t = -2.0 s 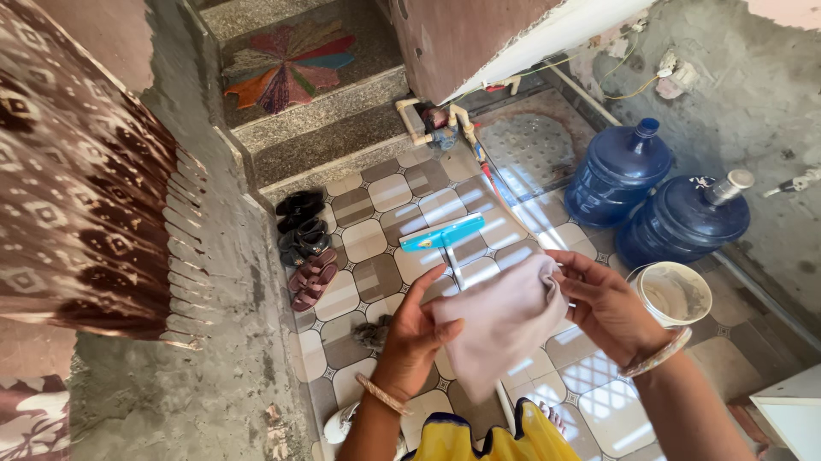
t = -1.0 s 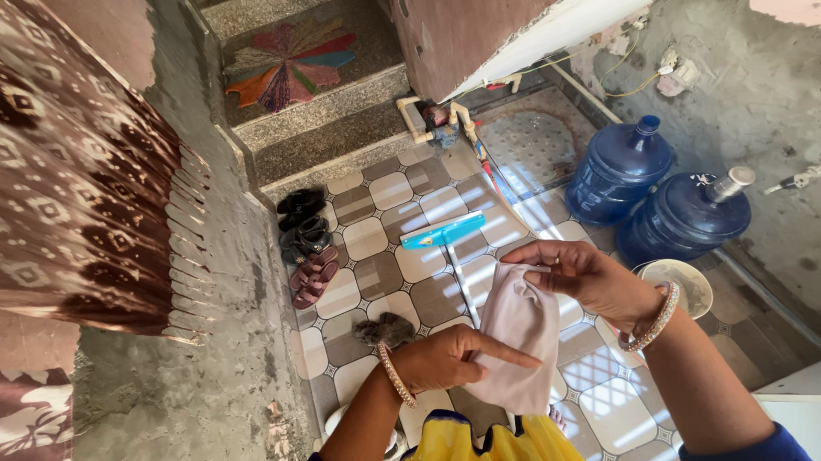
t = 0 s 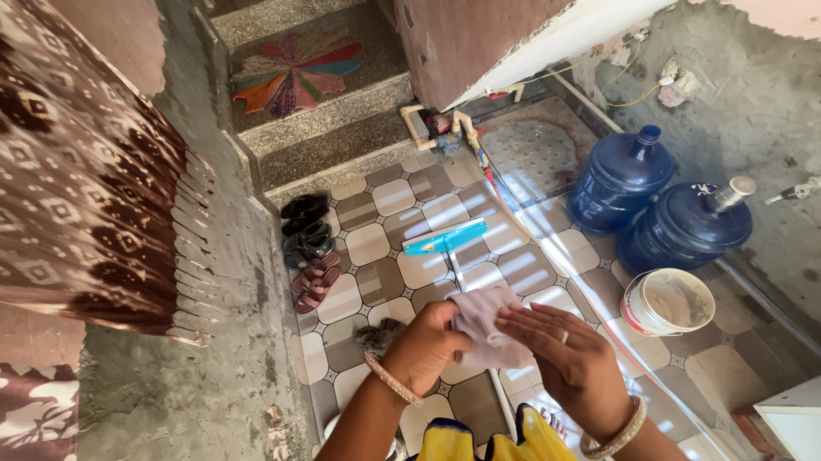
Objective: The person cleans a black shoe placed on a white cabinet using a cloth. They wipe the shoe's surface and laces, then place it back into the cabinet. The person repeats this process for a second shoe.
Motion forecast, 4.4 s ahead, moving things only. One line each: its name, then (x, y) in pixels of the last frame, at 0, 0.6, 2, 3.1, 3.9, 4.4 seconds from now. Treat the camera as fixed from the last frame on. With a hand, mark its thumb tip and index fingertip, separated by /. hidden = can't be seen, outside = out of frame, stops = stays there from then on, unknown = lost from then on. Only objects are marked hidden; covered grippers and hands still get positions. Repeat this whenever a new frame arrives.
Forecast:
white cloth: (490, 327) (495, 298) (518, 314) (539, 321) outside outside
left hand: (476, 345)/(482, 325) (472, 320)/(483, 286) (508, 322)/(517, 297) (553, 276)/(552, 271) outside/(805, 440) outside
right hand: (532, 341)/(503, 319) (540, 346)/(508, 326) (531, 316)/(520, 294) (559, 315)/(553, 301) outside outside

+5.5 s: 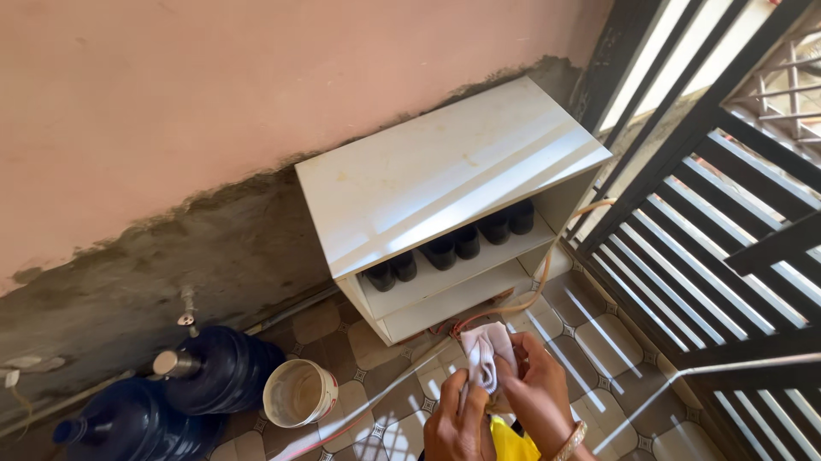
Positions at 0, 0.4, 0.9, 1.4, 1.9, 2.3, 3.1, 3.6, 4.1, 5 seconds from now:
white cloth: (488, 355) (494, 306) (483, 254) (471, 264) (466, 264) (462, 270) (478, 276) (449, 183) (457, 197) (455, 201)
black lace-up shoe: (439, 254) (439, 254) hidden hidden hidden hidden (507, 313) (507, 213) (459, 171) (440, 183)
left hand: (481, 407)/(483, 390) (508, 352)/(493, 333) (494, 277)/(484, 267) (484, 283)/(475, 278) (479, 281)/(471, 277) (474, 286)/(466, 282) (489, 296)/(477, 295) (471, 195)/(454, 202) (478, 204)/(464, 213) (474, 213)/(460, 218)
right hand: (497, 358)/(502, 347) (500, 315)/(504, 302) (500, 260)/(494, 260) (466, 251)/(464, 246) (472, 250)/(472, 246) (464, 271)/(463, 268) (522, 324)/(518, 318) (536, 215)/(538, 213) (470, 195)/(478, 190) (449, 189)/(438, 153)

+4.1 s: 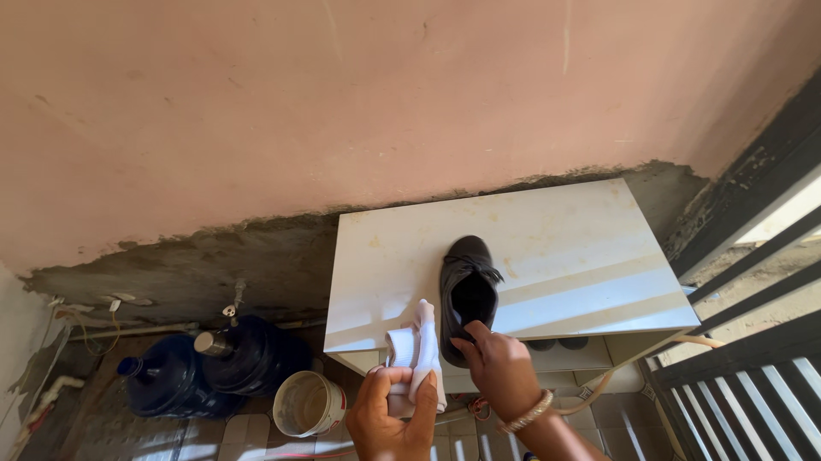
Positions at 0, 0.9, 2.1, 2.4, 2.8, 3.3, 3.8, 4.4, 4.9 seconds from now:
white cloth: (414, 356) (416, 356) (444, 318) (451, 316) hidden hidden hidden hidden hidden
black lace-up shoe: (468, 295) (459, 284) (444, 286) (451, 287) (457, 285) (458, 287) stops
left hand: (432, 376)/(414, 378) (429, 379)/(411, 379) (451, 354)/(444, 334) (461, 353)/(457, 331) (472, 339)/(468, 348) (472, 342)/(467, 330) (471, 353)/(473, 338) (478, 339)/(470, 327) (486, 347)/(479, 341)
right hand: (453, 341)/(467, 336) (460, 303)/(462, 259) (462, 302)/(460, 286) (467, 306)/(472, 293) (467, 308)/(478, 295) stops

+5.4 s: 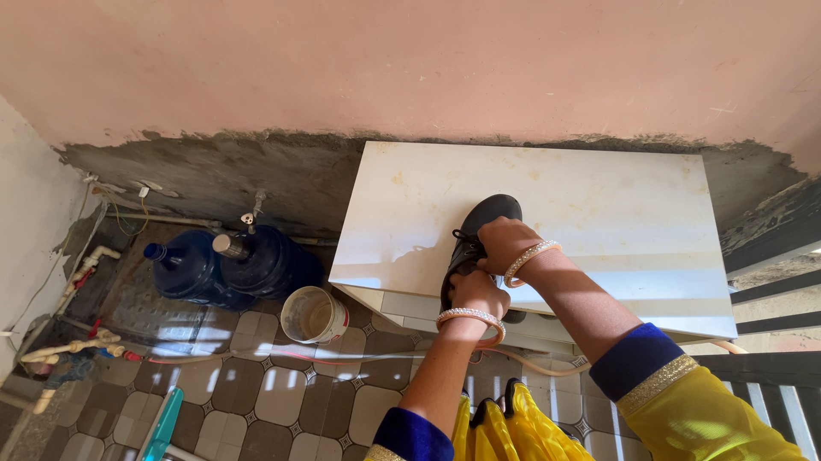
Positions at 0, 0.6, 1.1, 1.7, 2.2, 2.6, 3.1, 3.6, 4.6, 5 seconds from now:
left hand: (496, 304)/(487, 291) (490, 286)/(489, 274) (478, 312)/(477, 311) (483, 304)/(484, 277) (490, 303)/(485, 279) (489, 303)/(483, 278) (487, 304)/(484, 278) (489, 304)/(485, 284) (486, 312)/(487, 284) (468, 330)/(468, 311)
right hand: (481, 266)/(494, 252) (490, 260)/(486, 238) (505, 263)/(489, 243) (497, 275)/(477, 251) (494, 274)/(478, 249) (492, 275)/(477, 249) (491, 273)/(477, 254) (492, 278)/(477, 260) (492, 276)/(479, 257) (513, 273)/(493, 258)

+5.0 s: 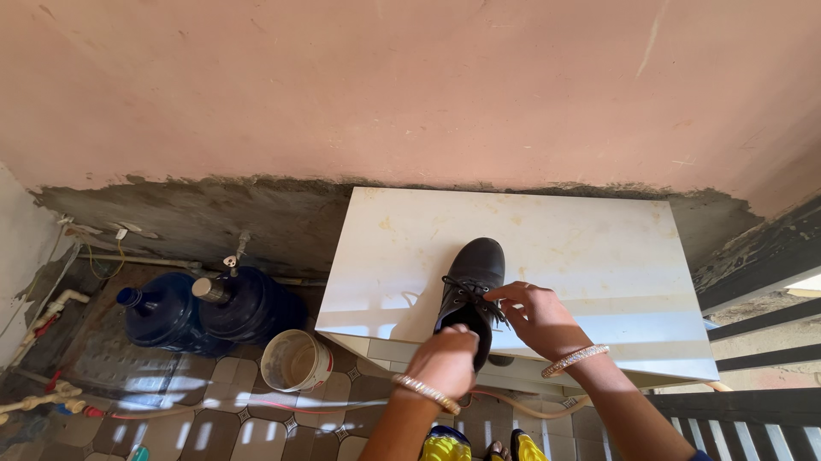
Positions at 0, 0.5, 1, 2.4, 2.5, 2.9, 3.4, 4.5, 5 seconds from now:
left hand: (462, 367)/(462, 347) (462, 321)/(461, 273) (449, 324)/(450, 259) (450, 309)/(442, 266) (453, 310)/(417, 268) (481, 314)/(446, 270) (467, 286)/(444, 265) (475, 355)/(469, 314) (477, 346)/(469, 305)
right hand: (504, 309)/(485, 294) (494, 322)/(490, 299) (484, 330)/(484, 288) (485, 328)/(498, 289) (486, 334)/(516, 299) (495, 311)/(504, 282) (485, 306)/(497, 274) (493, 333)/(511, 293) (494, 335)/(502, 294)

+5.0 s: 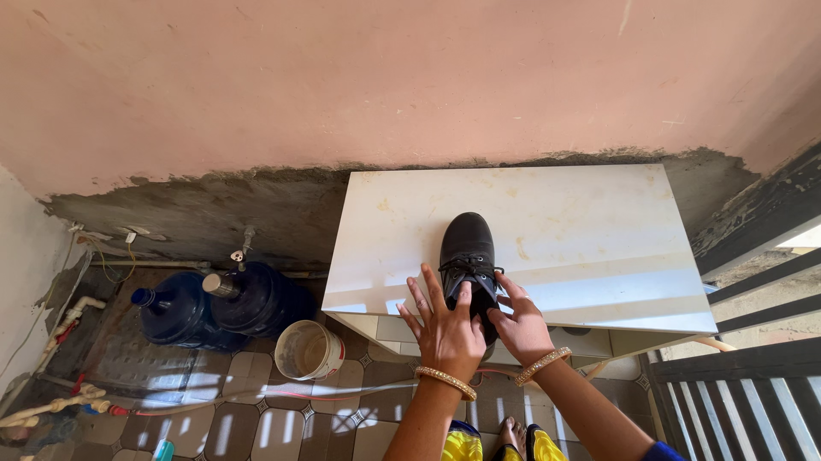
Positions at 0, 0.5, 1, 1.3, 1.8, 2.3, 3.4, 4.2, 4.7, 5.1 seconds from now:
black lace-up shoe: (468, 274) (469, 284) (443, 335) (427, 392) outside (454, 405) (457, 335) (447, 321) stops
left hand: (476, 323)/(465, 283) (466, 326)/(458, 290) (434, 398)/(423, 349) outside/(404, 408) outside outside (455, 338)/(448, 337) (461, 335)/(444, 330) (448, 440)/(415, 403) outside/(333, 460)
right hand: (493, 312)/(498, 272) (484, 319)/(508, 275) (463, 385)/(488, 341) (444, 440)/(466, 399) outside (467, 436)/(485, 405) (462, 362)/(471, 344) (469, 361)/(477, 345) (443, 426)/(449, 401) outside/(373, 453)

